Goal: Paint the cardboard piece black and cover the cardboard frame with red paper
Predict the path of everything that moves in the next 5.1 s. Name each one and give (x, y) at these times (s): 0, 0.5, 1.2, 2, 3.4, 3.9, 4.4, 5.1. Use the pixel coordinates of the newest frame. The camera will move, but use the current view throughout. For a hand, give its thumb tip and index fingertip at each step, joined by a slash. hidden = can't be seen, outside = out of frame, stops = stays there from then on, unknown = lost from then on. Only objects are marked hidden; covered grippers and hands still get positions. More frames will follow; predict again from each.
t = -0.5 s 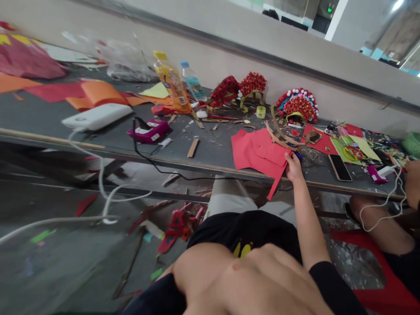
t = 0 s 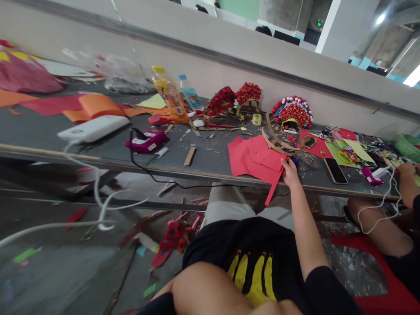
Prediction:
cardboard frame with red paper attached: (259, 157) (260, 157) (250, 160) (250, 160) (254, 160) (250, 94) (236, 152) (245, 154)
utility knife: hidden hidden hidden (219, 117) (287, 164) (295, 163) (299, 169) (290, 169)
right hand: (281, 158)/(282, 156) (281, 158)/(282, 156) (268, 158)/(271, 161) (281, 160)/(279, 165) (279, 171)/(282, 169) (287, 166)/(288, 167) (294, 171)/(293, 171) (283, 174)/(284, 173)

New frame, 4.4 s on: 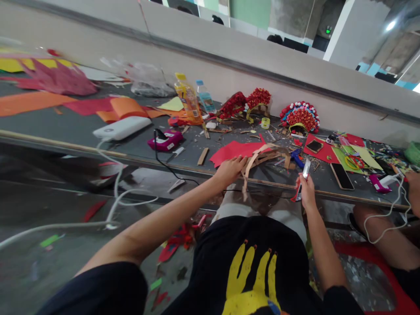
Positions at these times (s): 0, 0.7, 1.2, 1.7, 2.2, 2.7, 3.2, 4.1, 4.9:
cardboard frame with red paper attached: (244, 154) (253, 156) (254, 155) (258, 159) (259, 160) (258, 159) (259, 159) (262, 158) (266, 157)
utility knife: (305, 172) (296, 172) (286, 162) (273, 168) (268, 162) (280, 159) (284, 159) (273, 162) (281, 160)
left hand: (240, 169)/(248, 159) (249, 146)/(250, 146) (250, 162)/(249, 152) (271, 184)/(269, 173) (247, 168)/(249, 168) (239, 164)/(241, 164) (241, 161)/(240, 161) (257, 161)/(259, 145) (257, 161)/(260, 146)
right hand: (300, 175)/(299, 175) (289, 176)/(290, 176) (284, 167)/(283, 163) (272, 172)/(271, 166) (267, 169)/(267, 167) (277, 163)/(277, 161) (281, 161)/(281, 159) (279, 162)/(274, 161) (285, 159)/(279, 158)

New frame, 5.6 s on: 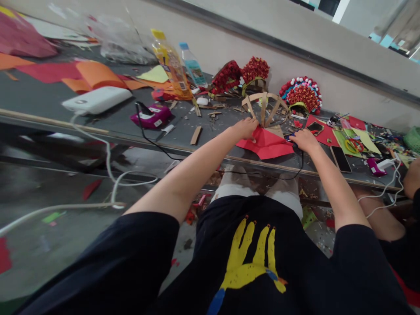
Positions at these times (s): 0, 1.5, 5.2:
cardboard frame with red paper attached: (264, 138) (253, 132) (259, 129)
utility knife: (291, 137) (282, 134) (270, 134)
left hand: (254, 142)/(258, 127) (267, 147)/(270, 142) (272, 137)/(263, 131)
right hand: (295, 139)/(291, 139) (281, 139)/(281, 135) (274, 137)/(271, 135)

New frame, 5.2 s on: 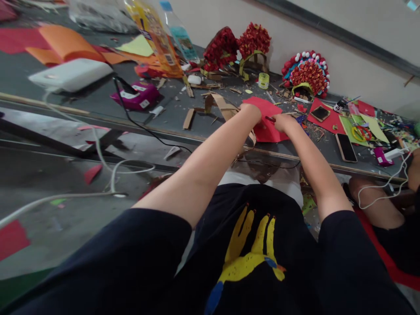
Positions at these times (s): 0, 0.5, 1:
utility knife: (272, 119) (274, 123) (272, 128)
right hand: (275, 123)/(272, 121) (275, 127)/(274, 125) (271, 131)/(274, 130)

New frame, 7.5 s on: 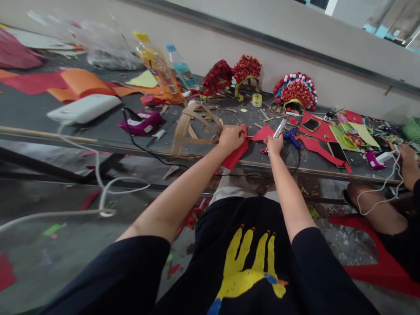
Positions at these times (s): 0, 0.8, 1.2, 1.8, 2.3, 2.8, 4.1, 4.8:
cardboard frame with red paper attached: (226, 142) (220, 140) (211, 128) (211, 114) (231, 140) (244, 139) (246, 148) (245, 147)
utility knife: (278, 132) (280, 129) (277, 129) (285, 133) (270, 150) (282, 143) (267, 147) (265, 147)
left hand: (241, 134)/(244, 134) (247, 156)/(248, 143) (212, 148)/(225, 136) (174, 107)/(174, 97) (228, 115)/(230, 116) (265, 143)/(261, 138) (258, 153)/(258, 145) (259, 152)/(258, 145)
right hand: (269, 137)/(272, 131) (270, 132)/(277, 129) (268, 131)/(271, 131) (280, 133)/(280, 133) (260, 149)/(267, 150) (270, 145)/(276, 144) (273, 152)/(271, 150) (270, 152)/(269, 151)

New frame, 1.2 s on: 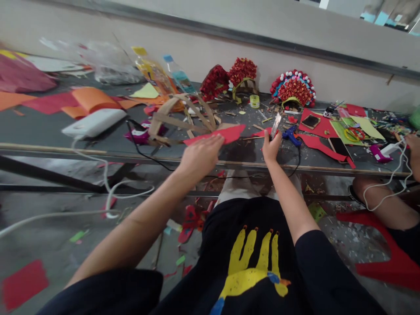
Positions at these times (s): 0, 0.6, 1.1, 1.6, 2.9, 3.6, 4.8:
cardboard frame with red paper attached: (209, 131) (207, 118) (230, 142) (243, 140) (246, 149) (245, 148) (242, 144)
utility knife: (276, 128) (284, 131) (269, 150) (281, 142) (267, 147) (265, 147) (274, 161)
left hand: (212, 151)/(223, 139) (170, 114)/(170, 104) (225, 118)/(228, 119) (264, 143)/(261, 138) (259, 153)/(258, 145) (259, 152)/(258, 146) (262, 155)/(259, 145)
right hand: (267, 131)/(270, 131) (278, 132)/(278, 132) (258, 149)/(266, 150) (269, 145)/(276, 143) (273, 151)/(271, 150) (270, 151)/(269, 151) (281, 167)/(277, 161)

